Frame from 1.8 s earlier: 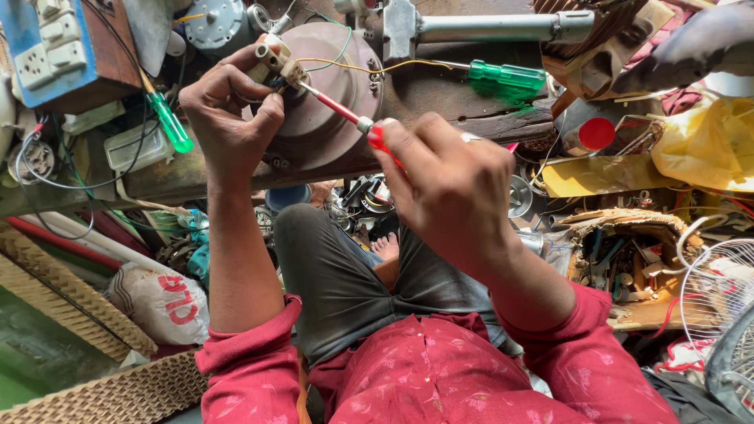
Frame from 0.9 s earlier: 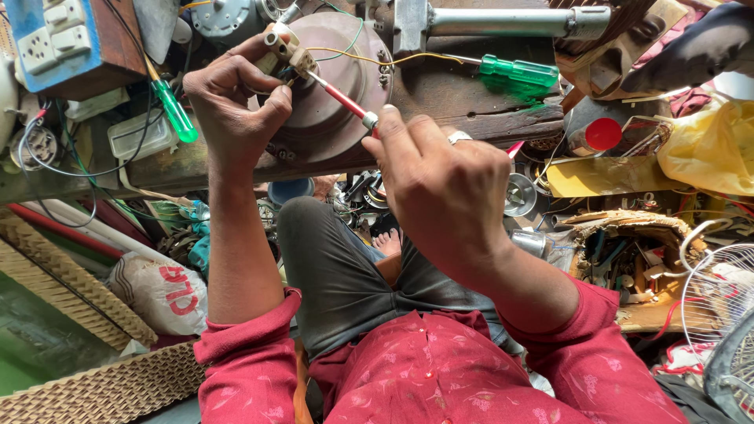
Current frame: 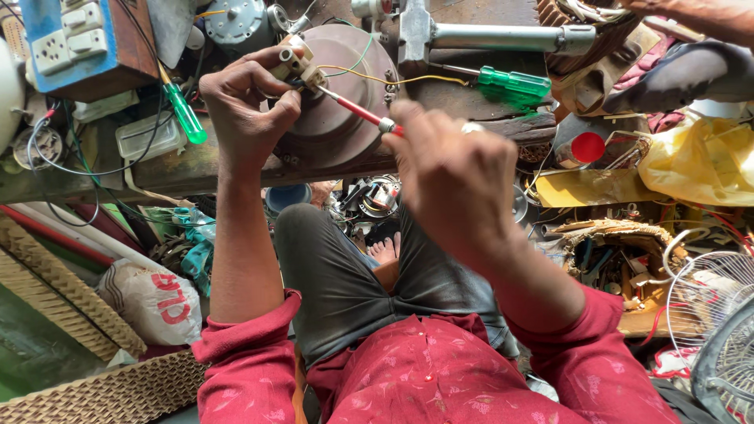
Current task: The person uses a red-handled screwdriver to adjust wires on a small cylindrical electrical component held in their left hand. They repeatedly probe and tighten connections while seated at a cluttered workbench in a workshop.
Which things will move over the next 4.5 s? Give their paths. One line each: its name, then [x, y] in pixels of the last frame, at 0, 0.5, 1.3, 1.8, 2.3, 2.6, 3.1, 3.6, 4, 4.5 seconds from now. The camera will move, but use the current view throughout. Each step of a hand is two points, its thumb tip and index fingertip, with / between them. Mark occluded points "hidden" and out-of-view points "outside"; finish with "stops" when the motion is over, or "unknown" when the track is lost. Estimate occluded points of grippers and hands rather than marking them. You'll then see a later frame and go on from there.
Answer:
red-handled screwdriver: [382, 122] [378, 126] [377, 121] [392, 127] [392, 126] [381, 93] [371, 86] [373, 85] [410, 109] [412, 115]
white cylindrical capacitor with wired terminal block: [292, 66] [293, 65] [296, 63] [297, 65] [297, 66] [303, 65] [301, 59] [301, 58] [305, 60] [309, 60]
left hand: [293, 96]/[287, 95] [297, 99]/[295, 96] [298, 95]/[297, 90] [297, 97]/[293, 94] [298, 92]/[290, 97] [319, 92]/[309, 99] [325, 93]/[317, 95] stops
right hand: [387, 138]/[397, 107] [390, 150]/[402, 124] [377, 147]/[389, 119] [398, 145]/[415, 126] [402, 146]/[418, 122] [391, 114]/[405, 91] [385, 105]/[395, 89] [388, 105]/[397, 91] [421, 127]/[431, 115] [422, 132]/[434, 113]

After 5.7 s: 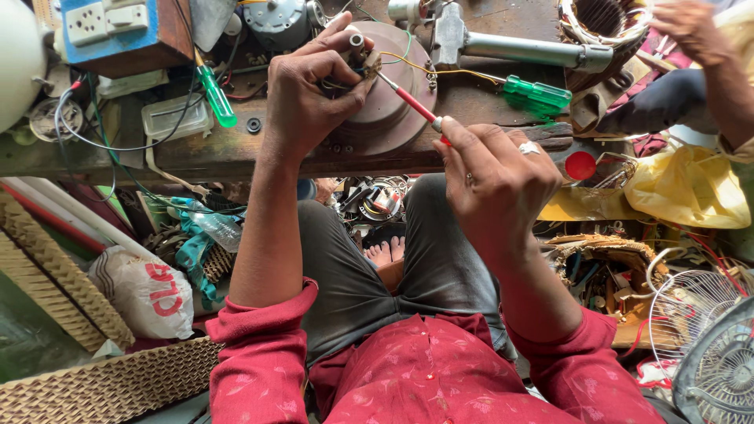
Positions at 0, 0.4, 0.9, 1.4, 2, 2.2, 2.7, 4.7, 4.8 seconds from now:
red-handled screwdriver: [434, 121] [434, 121] [433, 127] [438, 123] [442, 116] [441, 110] [440, 107] [450, 74] [451, 72]
right hand: [440, 141]/[448, 119] [440, 141]/[448, 122] [436, 145]/[450, 127] [441, 145]/[457, 120] [448, 139]/[456, 114] [446, 131]/[458, 107] [451, 130]/[456, 110] [470, 86]/[487, 67] [471, 83]/[486, 65]

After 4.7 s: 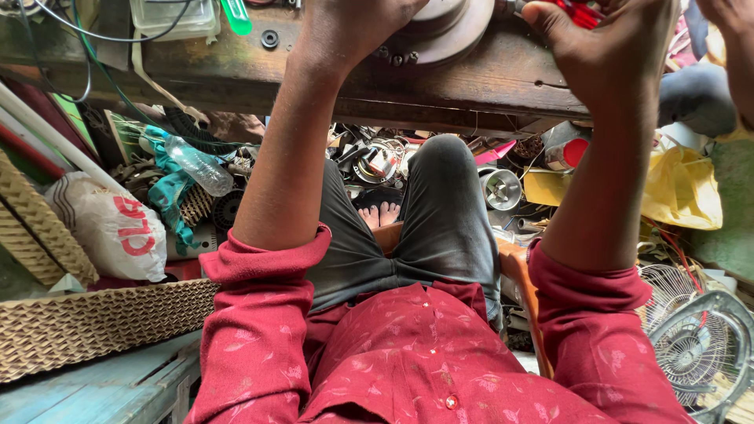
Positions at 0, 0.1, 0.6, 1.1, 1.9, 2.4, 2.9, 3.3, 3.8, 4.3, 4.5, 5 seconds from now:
red-handled screwdriver: [524, 7] [525, 5] [536, 10] [524, 13] [527, 22] [511, 24] outside outside outside [509, 38] [522, 34] [518, 27]
right hand: [544, 26]/[572, 3] [546, 22]/[571, 0] [542, 29]/[556, 12] [514, 28]/[546, 2] [539, 35]/[553, 20] [478, 36]/[497, 12] outside [439, 1]/outside outside [511, 65]/[535, 47] [525, 63]/[549, 46] [525, 60]/[551, 32]

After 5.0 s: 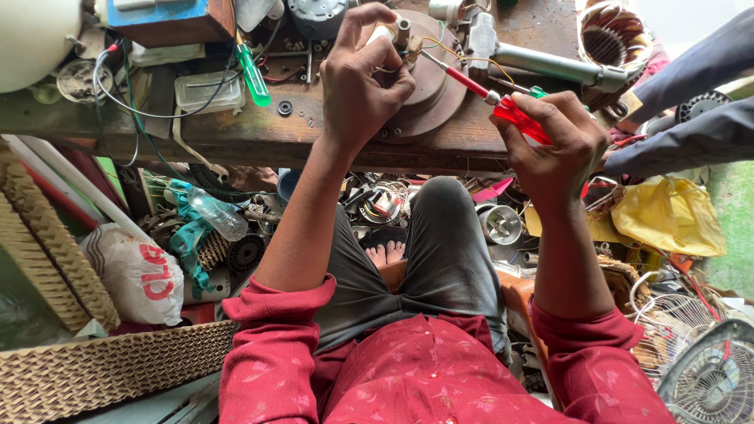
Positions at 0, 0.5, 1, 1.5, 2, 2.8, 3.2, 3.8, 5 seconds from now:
red-handled screwdriver: [489, 95] [486, 97] [485, 100] [488, 96] [495, 108] [419, 82] [432, 85] [449, 83] [453, 66]
left hand: [404, 72]/[392, 71] [405, 70]/[395, 72] [402, 68]/[393, 65] [404, 66]/[394, 64] [391, 50]/[386, 41] [417, 84]/[420, 66] [411, 78]/[417, 63] [413, 72]/[418, 60] [416, 74]/[416, 65]
right hand: [498, 120]/[516, 99] [491, 113]/[511, 98] [483, 114]/[501, 94] [490, 113]/[506, 93] [491, 124]/[510, 112] [431, 81]/[434, 79] [433, 88]/[432, 67] [428, 79]/[436, 58] [426, 57]/[443, 62]

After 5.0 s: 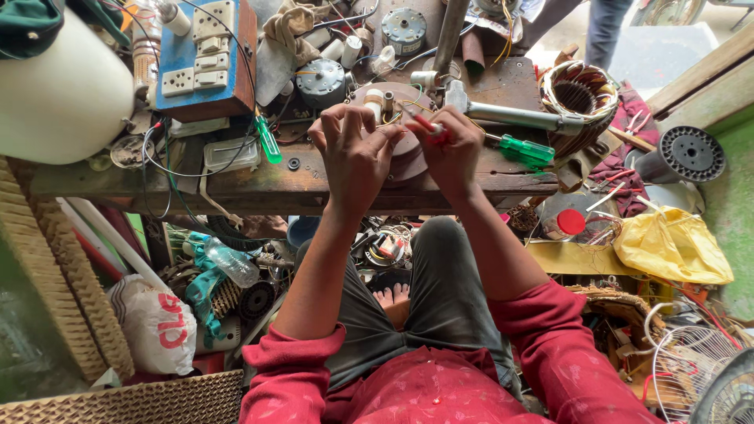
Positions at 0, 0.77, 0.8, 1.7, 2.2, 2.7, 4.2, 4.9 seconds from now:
red-handled screwdriver: [431, 127] [422, 131] [424, 132] [436, 108] [480, 170] [460, 156] stops
left hand: [400, 136]/[399, 129] [397, 135]/[398, 125] [396, 135]/[399, 124] [401, 135]/[394, 130] [391, 144]/[384, 140] [392, 141]/[384, 143] [392, 136]/[387, 133] [393, 139]/[390, 132]
right hand: [409, 121]/[423, 124] [415, 134]/[414, 120] [415, 133]/[414, 120] [417, 128]/[427, 129] [489, 187]/[499, 173] [466, 173]/[475, 154] [461, 170]/[483, 149] [463, 172]/[483, 153]

